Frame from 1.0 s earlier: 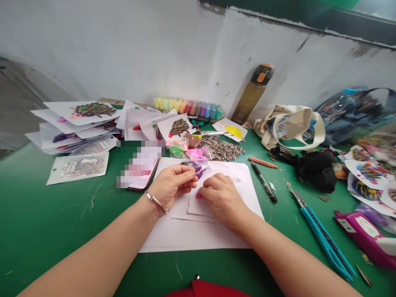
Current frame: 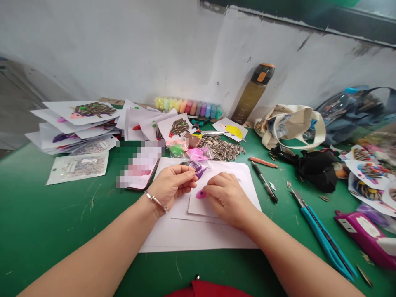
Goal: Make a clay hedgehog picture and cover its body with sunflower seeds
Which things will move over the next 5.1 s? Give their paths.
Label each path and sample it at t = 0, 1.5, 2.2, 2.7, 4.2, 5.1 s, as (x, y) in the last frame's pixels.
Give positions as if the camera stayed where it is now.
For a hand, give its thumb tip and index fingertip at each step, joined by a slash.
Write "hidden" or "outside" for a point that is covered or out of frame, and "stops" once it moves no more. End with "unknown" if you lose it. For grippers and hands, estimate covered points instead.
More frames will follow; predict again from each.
left hand: (199, 170)/(195, 173) (207, 179)/(203, 181) (211, 184)/(208, 189) (210, 183)/(207, 188) (201, 175)/(197, 180) (201, 175)/(197, 179)
right hand: (209, 194)/(203, 197) (212, 183)/(205, 173) (210, 186)/(206, 187) (209, 186)/(204, 187) (203, 187)/(199, 194) (209, 194)/(197, 199)

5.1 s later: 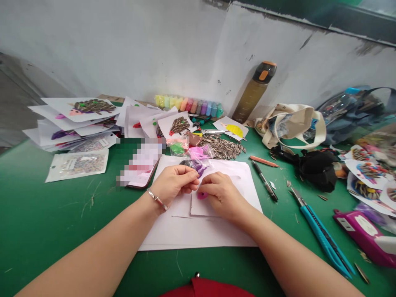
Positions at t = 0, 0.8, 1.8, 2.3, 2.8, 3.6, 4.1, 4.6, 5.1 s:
small plastic bag of black clay: (187, 163) (187, 163) (187, 163) (187, 163) (187, 163) (188, 167) (203, 170) (206, 171) (203, 168)
tiny piece of black clay: hidden hidden hidden hidden (207, 181) (216, 172) (218, 159) hidden hidden
left hand: (202, 173)/(198, 177) (204, 173)/(198, 178) (204, 173)/(198, 177) (206, 175)/(201, 179) (211, 178)/(209, 190) (189, 170)/(192, 153) (199, 177)/(211, 162) (202, 179)/(213, 165) (207, 175)/(206, 176)
right hand: (210, 192)/(198, 197) (210, 191)/(199, 197) (214, 191)/(199, 197) (211, 182)/(204, 176) (210, 183)/(206, 186) (222, 173)/(218, 175) (222, 159)/(218, 158) (217, 164)/(217, 164) (208, 173)/(207, 172)

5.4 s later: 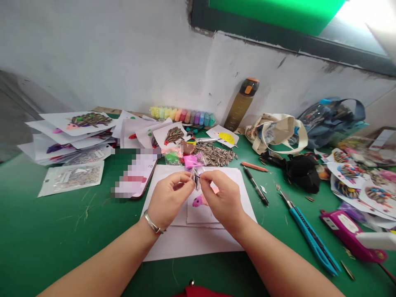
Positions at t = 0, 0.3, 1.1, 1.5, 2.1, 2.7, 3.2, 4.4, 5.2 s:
small plastic bag of black clay: (196, 179) (194, 178) (201, 179) (199, 183) (199, 188) (189, 175) hidden hidden hidden
left hand: (196, 181)/(196, 187) (195, 183)/(194, 187) (200, 186)/(202, 189) (207, 197)/(205, 167) (196, 189)/(207, 175) (185, 177)/(189, 170) (193, 173)/(198, 163) (194, 179)/(189, 164) (194, 178)/(187, 161)
right hand: (204, 180)/(200, 183) (203, 186)/(197, 190) (204, 182)/(200, 172) (204, 177)/(206, 176) (202, 183)/(204, 177) (213, 174)/(208, 170) (214, 173)/(208, 172) (207, 156)/(202, 160) (192, 143)/(190, 148)

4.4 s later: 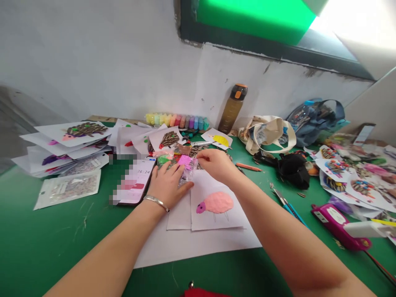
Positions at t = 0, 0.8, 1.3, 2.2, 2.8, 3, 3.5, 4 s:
small plastic bag of brown clay: (183, 151) (181, 149) (183, 147) (199, 183) (207, 192) (207, 192) (208, 197) (205, 201)
left hand: (191, 182)/(186, 168) (191, 182)/(184, 165) (190, 181)/(184, 165) (204, 184)/(203, 185) (211, 188)/(207, 192) (210, 188)/(205, 192) (211, 191)/(207, 193) (209, 192)/(205, 197)
right hand: (203, 160)/(198, 164) (187, 148)/(186, 152) (191, 147)/(186, 148) (203, 188)/(205, 190) (209, 190)/(212, 193) (208, 192)/(206, 189) (209, 192)/(213, 195) (208, 192)/(212, 197)

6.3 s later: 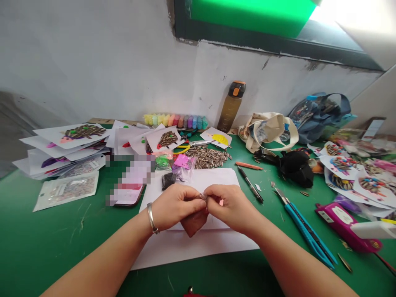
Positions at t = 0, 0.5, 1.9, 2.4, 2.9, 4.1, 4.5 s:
small plastic bag of brown clay: (194, 219) (193, 217) (193, 200) (193, 200) (193, 203) (186, 176) (186, 176)
small piece of brown clay: hidden hidden (213, 182) (217, 180) (202, 188) (207, 193) (205, 190)
left hand: (206, 205)/(197, 217) (207, 204)/(202, 216) (202, 186)/(201, 189) (201, 186)/(201, 189) (204, 189)/(202, 198) (211, 194)/(212, 198) (208, 188)/(206, 190)
right hand: (211, 202)/(206, 209) (210, 201)/(208, 212) (216, 180)/(215, 183) (221, 178)/(217, 172) (215, 191)/(198, 191) (210, 200)/(200, 177) (207, 194)/(201, 182)

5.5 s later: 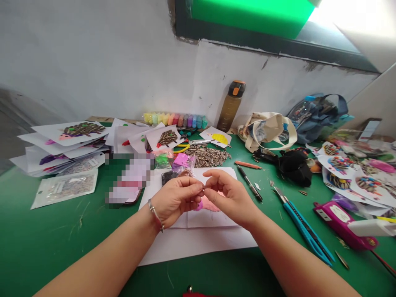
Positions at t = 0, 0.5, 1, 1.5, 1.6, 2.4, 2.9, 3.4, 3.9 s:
left hand: (206, 186)/(203, 188) (209, 187)/(207, 190) (206, 184)/(203, 194) (210, 187)/(205, 197) (208, 186)/(203, 194) (208, 188)/(204, 194) (205, 186)/(202, 185) (206, 187)/(201, 188) (205, 186)/(199, 188)
right hand: (206, 192)/(203, 177) (208, 186)/(205, 191) (206, 189)/(201, 183) (209, 190)/(203, 190) (205, 192)/(202, 179) (208, 191)/(203, 195) (211, 182)/(205, 179) (207, 183)/(207, 186) (206, 186)/(206, 186)

